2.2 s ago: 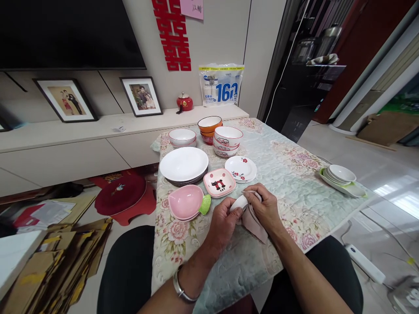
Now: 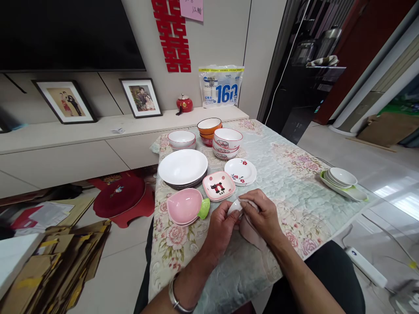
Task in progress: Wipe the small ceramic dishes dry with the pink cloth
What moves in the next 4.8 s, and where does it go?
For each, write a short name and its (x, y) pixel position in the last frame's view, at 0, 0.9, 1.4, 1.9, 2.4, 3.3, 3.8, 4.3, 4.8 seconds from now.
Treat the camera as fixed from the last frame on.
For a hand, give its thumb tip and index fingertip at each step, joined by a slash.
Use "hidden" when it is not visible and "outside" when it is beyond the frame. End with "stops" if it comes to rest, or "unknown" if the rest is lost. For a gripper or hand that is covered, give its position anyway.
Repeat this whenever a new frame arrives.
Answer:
left hand: (241, 210)/(239, 212) (241, 212)/(241, 211) (239, 206)/(238, 202) (241, 210)/(241, 210) (241, 208)/(240, 203) (242, 211)/(243, 210) (241, 209)/(241, 207) (239, 206)/(239, 205) (242, 210)/(246, 210)
right hand: (244, 202)/(239, 199) (245, 198)/(243, 198) (243, 201)/(241, 202) (245, 200)/(242, 201) (253, 194)/(253, 198) (243, 203)/(241, 204) (251, 193)/(252, 197) (241, 203)/(240, 204) (243, 202)/(242, 204)

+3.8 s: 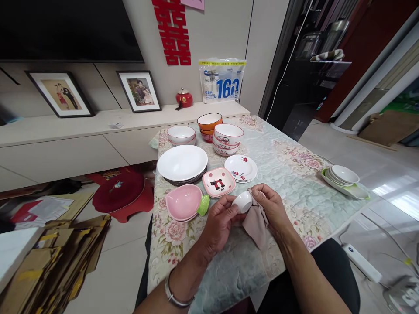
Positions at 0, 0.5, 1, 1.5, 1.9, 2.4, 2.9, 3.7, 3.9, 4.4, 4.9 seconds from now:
small white ceramic dish: (242, 202) (238, 200) (238, 207) (239, 202) (241, 200) (238, 205) (235, 200) (236, 205) (237, 206) (237, 217) (238, 204)
pink cloth: (256, 225) (251, 229) (249, 228) (250, 227) (254, 224) (250, 229) (249, 228) (252, 230) (254, 230) (253, 234) (254, 241)
left hand: (241, 206)/(241, 204) (240, 203)/(240, 202) (243, 207)/(246, 207) (240, 205)/(241, 203) (239, 203)/(242, 196) (243, 207)/(245, 206) (239, 202)/(239, 196) (232, 196)/(236, 195) (230, 195)/(235, 195) (232, 195)/(246, 208) (245, 209)/(239, 189)
right hand: (252, 191)/(252, 194) (242, 201)/(241, 201) (244, 199)/(243, 201) (245, 197)/(244, 198) (252, 190)/(251, 192) (245, 198)/(244, 198) (243, 198)/(243, 199) (241, 204)/(241, 204) (247, 201)/(241, 201) (240, 206)/(235, 206) (238, 212)/(239, 216)

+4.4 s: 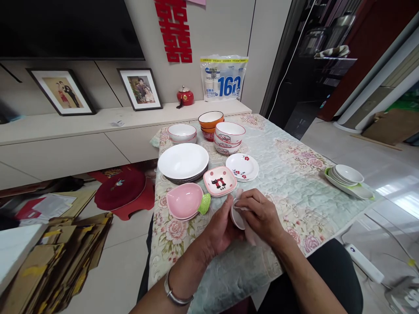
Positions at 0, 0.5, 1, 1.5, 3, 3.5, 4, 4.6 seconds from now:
small white ceramic dish: (238, 216) (239, 203) (233, 202) hidden (234, 203) (233, 202) (234, 202) (242, 218)
pink cloth: (254, 234) (255, 241) (256, 242) (256, 240) (256, 241) (257, 241) (257, 242) (259, 244)
left hand: (233, 194)/(247, 207) (246, 208)/(240, 188) (234, 200)/(234, 187) unknown
right hand: (241, 204)/(236, 205) (239, 211)/(240, 215) (239, 212)/(233, 215) (238, 213)/(236, 211) (239, 216)/(235, 211) (240, 216)/(237, 212) (241, 215)/(237, 211) (243, 211)/(239, 211)

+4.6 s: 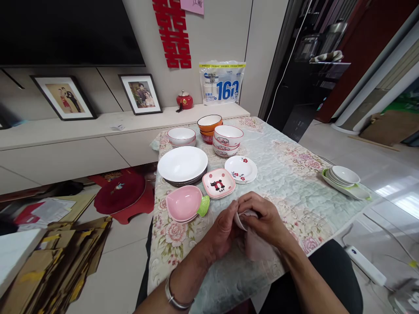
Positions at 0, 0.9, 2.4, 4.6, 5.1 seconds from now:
small white ceramic dish: (240, 219) (239, 210) (276, 183) (343, 174) (343, 174)
pink cloth: (257, 245) (256, 243) (259, 224) hidden (255, 235)
left hand: (237, 200)/(252, 211) (248, 211)/(248, 202) (240, 202)/(245, 197) unknown
right hand: (241, 213)/(238, 212) (242, 207)/(239, 208) (279, 191)/(276, 192) (198, 195)/(199, 189) (202, 187)/(204, 188)

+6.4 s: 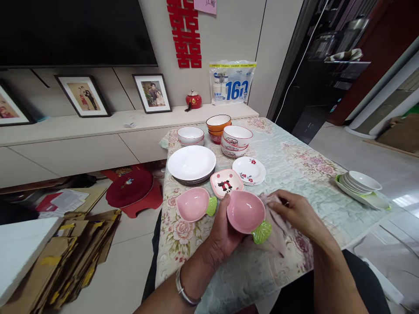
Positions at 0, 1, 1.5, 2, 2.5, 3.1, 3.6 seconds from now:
pink cloth: (276, 225) (248, 216) (245, 194) (248, 208) (244, 208) (252, 222) (255, 237)
pink radish-shaped bowl with green handle: (247, 212) (247, 219) (249, 224) (246, 222) (246, 218) (246, 217) (244, 209)
left hand: (229, 193)/(243, 197) (240, 199)/(254, 199) (243, 199)/(253, 192) (240, 199)/(248, 188) (239, 198)/(249, 197) (243, 201)/(248, 193) (234, 197)/(242, 204)
right hand: (270, 203)/(270, 206) (249, 225)/(243, 224) (252, 199)/(248, 197) (244, 211)/(243, 213) (254, 213)/(242, 215) (245, 213)/(246, 218) (247, 221)/(242, 230)

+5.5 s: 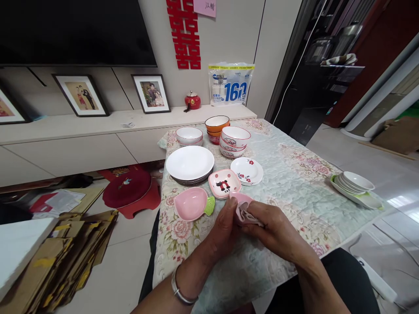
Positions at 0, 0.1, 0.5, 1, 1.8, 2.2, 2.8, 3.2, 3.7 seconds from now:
pink cloth: (247, 215) (249, 218) (254, 212) (263, 218) (271, 214) (275, 212) (265, 194) (262, 216) (241, 203)
pink radish-shaped bowl with green handle: hidden (243, 212) (238, 206) (242, 208) (258, 218) (266, 222) (261, 218) (251, 212) (240, 209)
right hand: (242, 225)/(248, 228) (243, 229)/(247, 229) (246, 207)/(247, 211) (257, 191)/(248, 189) (264, 195)/(260, 196) (270, 197)/(266, 196) (278, 184)/(273, 184) (265, 194)/(257, 189) (245, 207)/(236, 197)

